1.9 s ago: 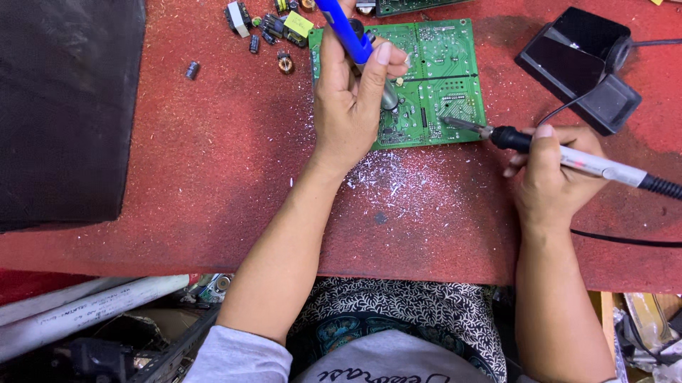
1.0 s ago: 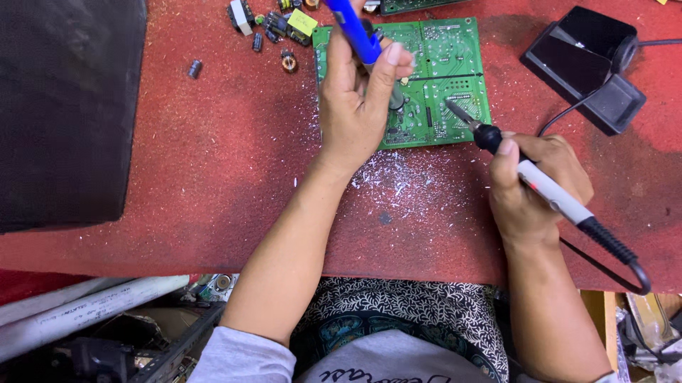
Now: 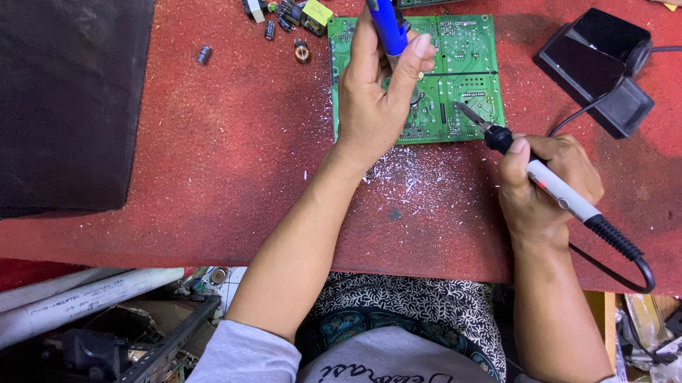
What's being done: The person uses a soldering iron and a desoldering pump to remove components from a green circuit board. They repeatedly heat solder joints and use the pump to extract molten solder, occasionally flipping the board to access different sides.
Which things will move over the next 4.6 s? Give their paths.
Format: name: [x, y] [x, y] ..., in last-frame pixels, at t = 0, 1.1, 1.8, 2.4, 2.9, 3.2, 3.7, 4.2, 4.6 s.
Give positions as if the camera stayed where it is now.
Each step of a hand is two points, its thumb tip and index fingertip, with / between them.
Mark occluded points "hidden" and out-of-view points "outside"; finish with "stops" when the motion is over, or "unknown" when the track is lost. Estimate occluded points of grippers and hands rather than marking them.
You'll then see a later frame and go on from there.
green circuit board: [416, 80] [416, 80] [416, 80] [416, 80] [416, 80] [419, 79] [468, 51] [460, 36] [460, 36]
blue and silver desoldering pump: [394, 47] [394, 48] [384, 37] [380, 37] [340, 36] [334, 137] [400, 71] [358, 52] [355, 53]
white and black soldering iron: [545, 179] [563, 175] [561, 128] [559, 149] [594, 157] [565, 166] [610, 74] [599, 14] [594, 17]
left hand: [422, 46]/outside [420, 47]/outside [403, 38]/[380, 1] [403, 38]/outside [399, 62]/[373, 38] [363, 147]/[346, 129] [397, 62]/[392, 67] [407, 44]/[363, 52] [402, 39]/[361, 48]
right hand: [522, 139]/[519, 147] [545, 139]/[535, 146] [542, 99]/[529, 114] [539, 118]/[532, 134] [573, 133]/[576, 111] [533, 124]/[556, 109] [484, 90]/[669, 5] [475, 32]/outside [481, 33]/outside

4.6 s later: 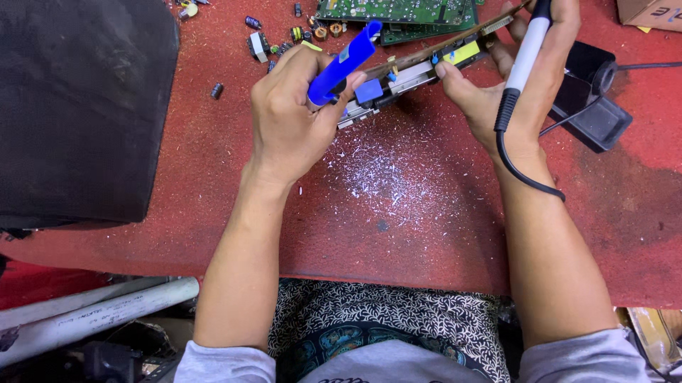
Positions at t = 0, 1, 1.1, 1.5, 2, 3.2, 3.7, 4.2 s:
green circuit board: [423, 68] [413, 120] [414, 119] [421, 118] [404, 110] [399, 116] [401, 116] [415, 141]
blue and silver desoldering pump: [324, 87] [336, 190] [333, 181] [323, 139] [267, 48] [247, 58] [280, 63] [286, 64]
white and black soldering iron: [530, 49] [581, 146] [622, 117] [568, 111] [546, 105] [569, 105] [540, 104] [572, 107]
left hand: [361, 75]/[329, 83] [353, 179]/[349, 175] [346, 174]/[346, 169] [364, 140]/[339, 131] [263, 37]/[273, 37] [193, 35]/[251, 54] [248, 27]/[285, 52] [262, 15]/[297, 43]
right hand: [442, 65]/outside [558, 128]/[572, 103] [610, 107]/[599, 82] [565, 90]/[543, 100] [537, 84]/[523, 86] [569, 84]/[544, 101] [537, 88]/[516, 98] [559, 84]/[543, 100]

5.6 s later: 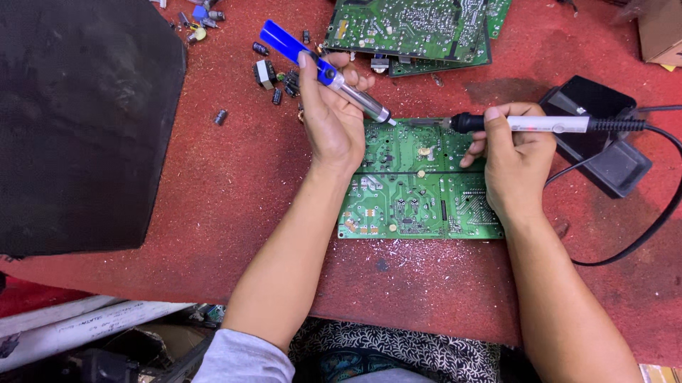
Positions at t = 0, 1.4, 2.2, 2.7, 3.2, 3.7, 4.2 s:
green circuit board: [421, 178] [421, 178] [421, 178] [421, 178] [421, 178] [421, 178] [437, 175]
blue and silver desoldering pump: [330, 77] [333, 74] [368, 56] [282, 80] [246, 85] [313, 58] [327, 69]
white and black soldering iron: [526, 124] [520, 132] [560, 120] [521, 131] [530, 128] [531, 130] [570, 127]
left hand: [300, 63]/[343, 61] [304, 62]/[348, 58] [396, 70]/[403, 51] [223, 66]/[304, 86] [196, 68]/[268, 78] [325, 65]/[337, 60] [326, 66]/[353, 67]
right hand: [492, 109]/[497, 116] [482, 116]/[489, 124] [531, 100]/[535, 106] [490, 115]/[495, 122] [499, 112]/[505, 120] [498, 114]/[505, 122] [547, 104]/[547, 111]

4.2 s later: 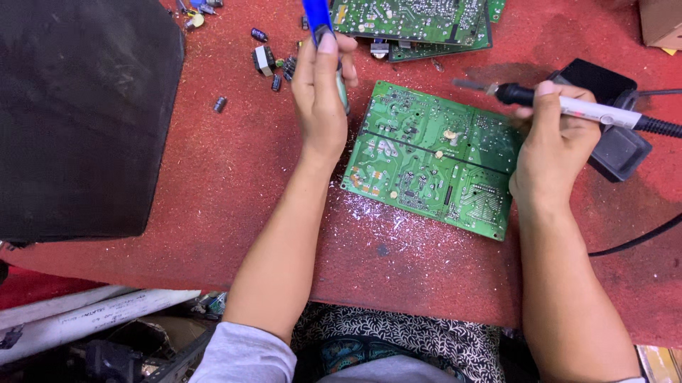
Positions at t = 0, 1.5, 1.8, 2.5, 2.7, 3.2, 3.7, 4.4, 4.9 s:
green circuit board: [437, 159] [407, 163] stops
blue and silver desoldering pump: [326, 48] [290, 57] [290, 57] [265, 55] [307, 56] [291, 57] [297, 65] stops
white and black soldering iron: [570, 106] [500, 99] [500, 99] [499, 100] [497, 102] [497, 101] [495, 109] [492, 117] [488, 116]
left hand: [325, 44]/[352, 47] [275, 50]/[305, 41] [275, 50]/[305, 41] [257, 53]/[284, 33] [292, 47]/[324, 37] [267, 50]/[305, 37] [269, 56]/[309, 43] stops
right hand: [547, 84]/[548, 91] [472, 89]/[471, 93] [472, 89]/[472, 92] [469, 91]/[473, 94] [468, 92]/[471, 97] [467, 92]/[470, 96] [459, 101]/[464, 102] [455, 106]/[457, 109] [451, 103]/[453, 110]

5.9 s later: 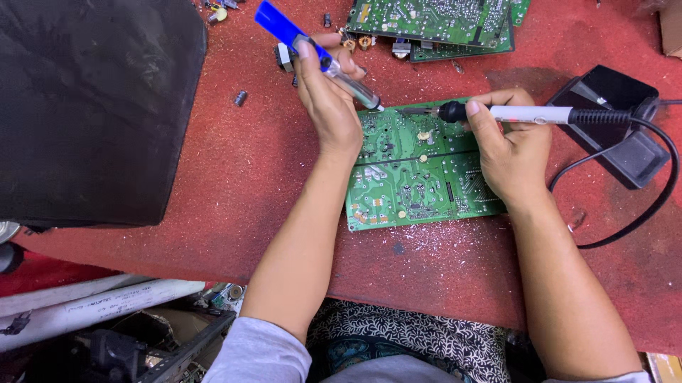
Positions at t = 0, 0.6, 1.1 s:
blue and silver desoldering pump: [322, 60] [337, 49] [336, 50]
left hand: [303, 52]/[336, 41] [325, 46]/[358, 41] [325, 47]/[358, 44]

